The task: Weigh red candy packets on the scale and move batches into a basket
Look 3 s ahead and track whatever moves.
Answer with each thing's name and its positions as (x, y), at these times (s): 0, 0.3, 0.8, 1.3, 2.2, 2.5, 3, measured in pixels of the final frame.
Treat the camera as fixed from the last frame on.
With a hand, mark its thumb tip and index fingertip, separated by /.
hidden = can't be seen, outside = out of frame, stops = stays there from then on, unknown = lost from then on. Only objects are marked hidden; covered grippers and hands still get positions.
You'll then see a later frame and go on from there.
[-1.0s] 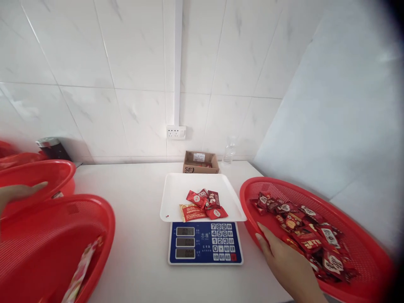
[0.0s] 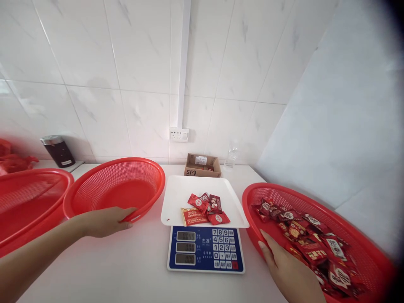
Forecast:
red candy packet with white oval: (198, 203) (198, 203) (200, 203) (177, 200) (131, 196) stops
left hand: (132, 220)/(137, 210) (167, 208)/(168, 189) (205, 215)/(204, 203) (162, 187)/(164, 179) (171, 193)/(171, 186) (198, 218)/(200, 205) (168, 197)/(167, 184)

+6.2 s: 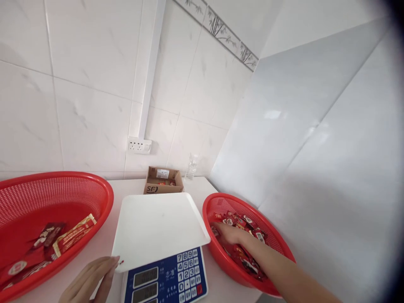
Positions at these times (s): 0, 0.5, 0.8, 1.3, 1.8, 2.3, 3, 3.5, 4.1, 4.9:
small orange-red candy: hidden hidden hidden (200, 203) (153, 230) stops
dark red packet with white label: hidden hidden hidden (207, 209) (164, 238) stops
dark red packet with white label: hidden hidden hidden hidden (174, 217) (175, 224) (176, 234) stops
left hand: (108, 276)/(116, 264) (108, 276)/(116, 264) (110, 274)/(116, 264) (111, 273)/(117, 264) (110, 271)/(119, 262) (109, 270)/(119, 262) (108, 272)/(117, 263) (109, 273)/(115, 263) (110, 273)/(114, 264) (105, 269)/(112, 261)

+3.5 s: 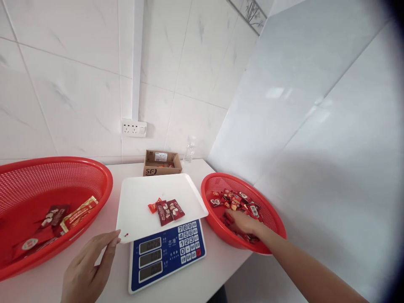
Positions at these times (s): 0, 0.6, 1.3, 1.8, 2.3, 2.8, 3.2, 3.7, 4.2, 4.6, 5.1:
dark red packet with white label: (175, 210) (175, 210) (175, 210) (175, 210) (175, 210) (175, 210) (175, 210) (175, 210) (177, 211) (182, 216) (173, 212)
long red and orange snack packet: hidden hidden (185, 196) (168, 184) (161, 197) stops
left hand: (114, 244)/(118, 236) (114, 244)/(118, 237) (109, 241)/(115, 235) (109, 241)/(115, 234) (108, 241)/(115, 235) stops
right hand: (229, 226)/(224, 220) (223, 199)/(222, 192) (183, 202)/(177, 189) (161, 187)/(163, 177) (172, 202)/(165, 188) (197, 220)/(193, 207) (175, 229)/(174, 213) (175, 227)/(172, 215) (185, 217)/(177, 215) (197, 221)/(187, 220) (170, 213)/(167, 206)

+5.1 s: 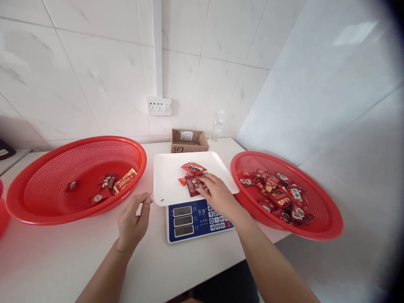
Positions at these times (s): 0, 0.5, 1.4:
right hand: (198, 186)/(195, 180) (195, 189)/(189, 184) (186, 180)/(183, 171)

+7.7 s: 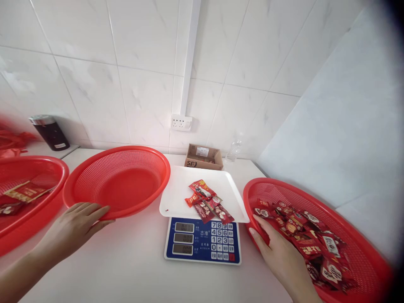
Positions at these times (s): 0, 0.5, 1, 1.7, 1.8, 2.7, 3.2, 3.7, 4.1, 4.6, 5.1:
small orange-red candy: (192, 199) (192, 199) (195, 198) (191, 200) (189, 200) (153, 198) (127, 197) stops
dark red packet with white label: (204, 211) (204, 211) (204, 211) (204, 211) (204, 211) (204, 210) (203, 211) (186, 207) (170, 203) (183, 223) (129, 171)
dark red packet with white label: (223, 214) (223, 214) (220, 212) (233, 214) (235, 210) (172, 209) (134, 190) stops
small red and gold candy packet: (215, 201) (215, 201) (215, 201) (215, 201) (215, 201) (215, 201) (215, 201) (215, 202) (216, 201) (196, 235) (136, 167)
right hand: (254, 228)/(254, 217) (255, 228)/(255, 217) (229, 226)/(219, 212) (243, 216)/(233, 209) (245, 214)/(237, 208) (207, 226)/(203, 222) (209, 220)/(202, 212) (214, 207)/(214, 200) (218, 204)/(215, 202) (199, 224)/(194, 228) (205, 200)/(203, 187)

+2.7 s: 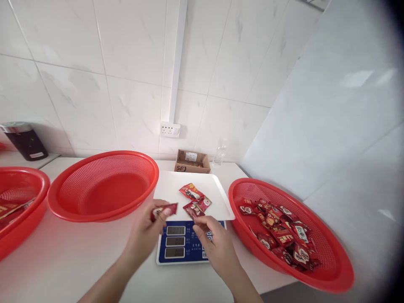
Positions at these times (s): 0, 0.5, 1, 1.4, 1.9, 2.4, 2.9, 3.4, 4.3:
small orange-red candy: (144, 203) (118, 204) stops
dark red packet with white label: (194, 211) (193, 212) (177, 209) (162, 206) (174, 224) (120, 177) (126, 200) stops
dark red packet with white label: (164, 210) (126, 195) stops
small red and gold candy packet: (205, 203) (205, 203) (204, 203) (204, 201) (187, 234) (127, 173) (129, 178) stops
long red and orange snack packet: (191, 193) (191, 193) (191, 193) (191, 193) (191, 193) (190, 192) (190, 201) (190, 215) (192, 214)
left hand: (169, 205)/(168, 207) (161, 204)/(160, 189) (177, 210)/(178, 217) (164, 206)/(167, 208) (188, 231)/(185, 220) (129, 182)/(126, 172) (180, 212)/(178, 189) (185, 203)/(188, 203) (185, 208)/(191, 215)
right hand: (196, 224)/(193, 222) (199, 219)/(192, 213) (203, 207)/(202, 201) (206, 204)/(204, 203) (189, 223)/(185, 228) (194, 202)/(192, 189) (197, 199)/(189, 197) (205, 204)/(204, 209) (203, 207)/(201, 217)

